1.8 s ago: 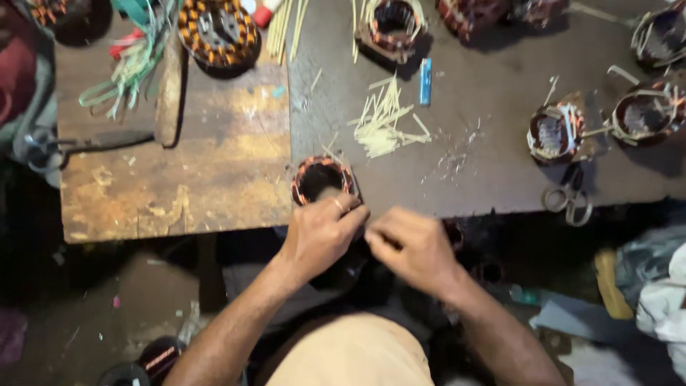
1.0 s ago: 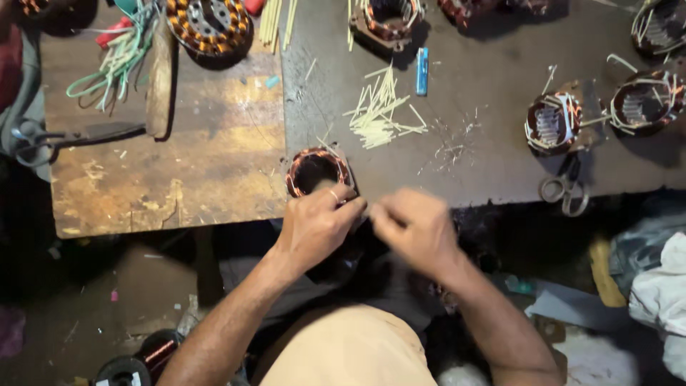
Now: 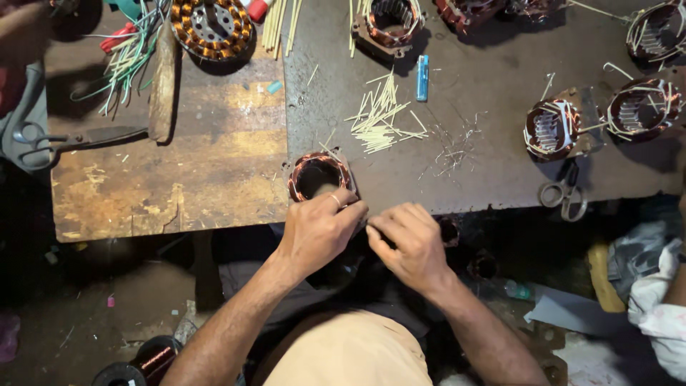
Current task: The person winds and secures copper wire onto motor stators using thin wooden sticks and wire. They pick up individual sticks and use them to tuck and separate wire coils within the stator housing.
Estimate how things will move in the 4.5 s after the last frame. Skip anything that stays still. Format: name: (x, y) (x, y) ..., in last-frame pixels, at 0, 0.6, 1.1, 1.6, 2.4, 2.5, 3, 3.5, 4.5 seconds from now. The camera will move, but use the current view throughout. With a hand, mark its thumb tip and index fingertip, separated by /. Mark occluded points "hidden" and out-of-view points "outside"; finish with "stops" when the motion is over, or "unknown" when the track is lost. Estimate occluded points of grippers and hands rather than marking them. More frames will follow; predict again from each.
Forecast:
thin cream stick: hidden hidden hidden hidden (393, 201) (396, 199) (402, 227) (402, 229) (361, 217)
left hand: (359, 214)/(362, 204) (356, 216)/(361, 206) (359, 215)/(361, 203) (332, 218)/(328, 208) (334, 211)/(327, 191) (346, 209)/(346, 198) (371, 233)/(371, 223) (372, 234)/(370, 226) (361, 229)/(359, 201)
right hand: (374, 223)/(379, 217) (375, 215)/(380, 208) (443, 149)/(453, 141) (419, 114)/(425, 111) (393, 203)/(405, 191) (396, 207)/(420, 182) (401, 231)/(429, 216) (398, 233)/(425, 215) (371, 220)/(391, 183)

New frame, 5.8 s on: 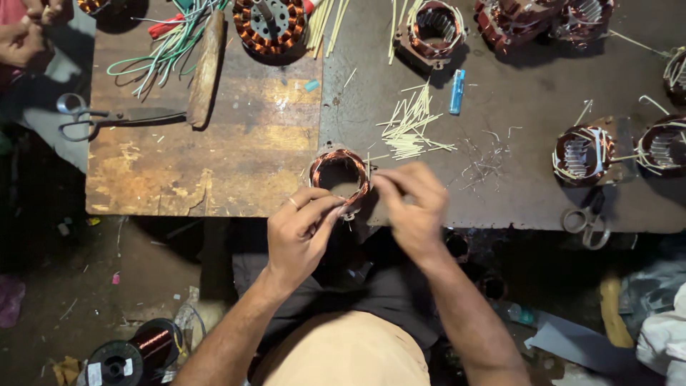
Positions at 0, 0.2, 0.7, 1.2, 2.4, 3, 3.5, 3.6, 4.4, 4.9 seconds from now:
left hand: (342, 208)/(343, 196) (358, 204)/(356, 192) (368, 210)/(375, 198) (369, 209)/(380, 189) (365, 210)/(379, 191) (366, 213)/(379, 196) (367, 211)/(380, 194) (367, 209)/(381, 191) (370, 215)/(383, 198) (373, 216)/(383, 200)
right hand: (377, 178)/(379, 170) (429, 205)/(431, 202) (434, 241)/(437, 237) (389, 216)/(394, 208) (388, 216)/(391, 209) (394, 206)/(396, 199) (394, 206)/(394, 198) (390, 214)/(392, 206) (394, 215)/(398, 209) (398, 210)/(404, 206)

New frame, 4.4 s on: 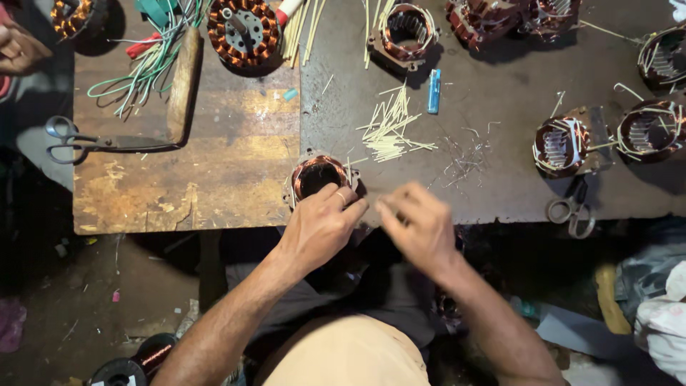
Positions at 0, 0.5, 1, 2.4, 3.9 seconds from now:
left hand: (352, 220)/(363, 202) (355, 220)/(363, 204) (356, 218)/(363, 204) (354, 214)/(365, 200) (411, 301)/(410, 292)
right hand: (375, 218)/(378, 212) (379, 213)/(384, 208) (375, 210)/(378, 203) (376, 216)/(380, 210) (378, 184)/(376, 166)

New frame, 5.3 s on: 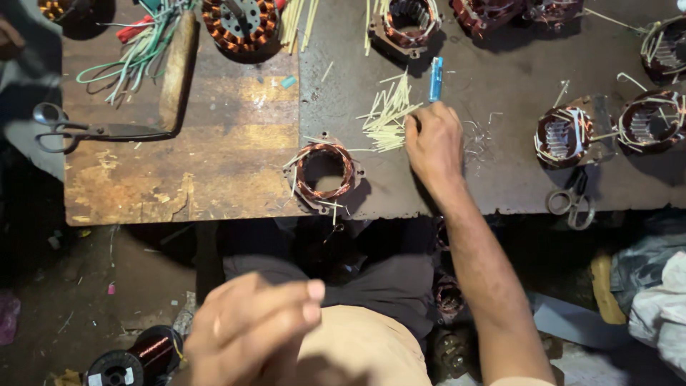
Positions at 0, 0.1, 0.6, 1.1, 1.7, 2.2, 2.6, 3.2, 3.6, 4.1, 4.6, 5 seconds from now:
thin cream stick: hidden hidden (419, 175) (413, 233) (405, 231) (398, 227) (367, 215) hidden hidden hidden hidden hidden
left hand: (319, 301)/(311, 298) (316, 260)/(311, 250) (355, 217)/(354, 206) (379, 236)/(378, 222) (375, 235)/(377, 222) (371, 236)/(366, 205) (361, 236)/(351, 195) (294, 246)/(290, 220) (282, 215)/(285, 199) (323, 197)/(323, 187) (355, 206)/(361, 192) (353, 212)/(364, 199)
right hand: (409, 118)/(414, 115) (403, 116)/(414, 113) (423, 172)/(434, 141) (410, 238)/(437, 225) (405, 236)/(429, 222) (398, 232)/(416, 219) (373, 218)/(399, 179) (370, 189)/(372, 179) (372, 200)/(369, 185) (388, 181)/(389, 172) (402, 227)/(399, 221) (454, 228)/(453, 224)

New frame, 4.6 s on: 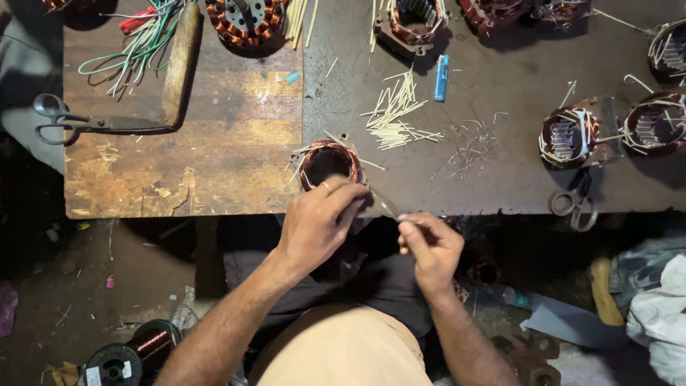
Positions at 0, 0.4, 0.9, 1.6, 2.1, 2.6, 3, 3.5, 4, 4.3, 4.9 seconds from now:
left hand: (359, 203)/(365, 189) (356, 208)/(368, 196) (357, 208)/(373, 181) (355, 210)/(364, 194) stops
right hand: (405, 225)/(402, 219) (458, 227)/(457, 222) (385, 218)/(390, 212) (444, 202)/(454, 194) (383, 215)/(387, 207) (381, 211)/(386, 204) (376, 217)/(382, 211) (376, 213)/(381, 208) (375, 214)/(380, 209) (381, 214)/(387, 209) (381, 211)/(385, 208)

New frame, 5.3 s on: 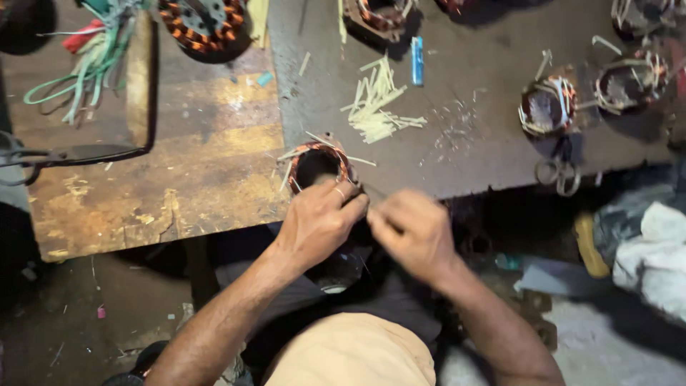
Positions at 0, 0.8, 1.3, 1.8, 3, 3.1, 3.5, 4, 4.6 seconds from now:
thin cream stick: hidden hidden hidden hidden hidden hidden (432, 141) (477, 261) (481, 266)
left hand: (354, 212)/(362, 198) (359, 210)/(364, 198) (360, 208)/(366, 197) (362, 209)/(367, 196) (366, 223)/(365, 212) (343, 227)/(353, 209) (357, 227)/(362, 218) (424, 248)/(423, 238) (425, 250)/(422, 241)
right hand: (377, 212)/(383, 207) (404, 218)/(409, 213) (384, 209)/(388, 200) (381, 205)/(385, 197) (391, 121)/(395, 120) (391, 119)/(398, 118) (432, 151)/(433, 129) (467, 256)/(490, 250) (470, 261)/(495, 257)

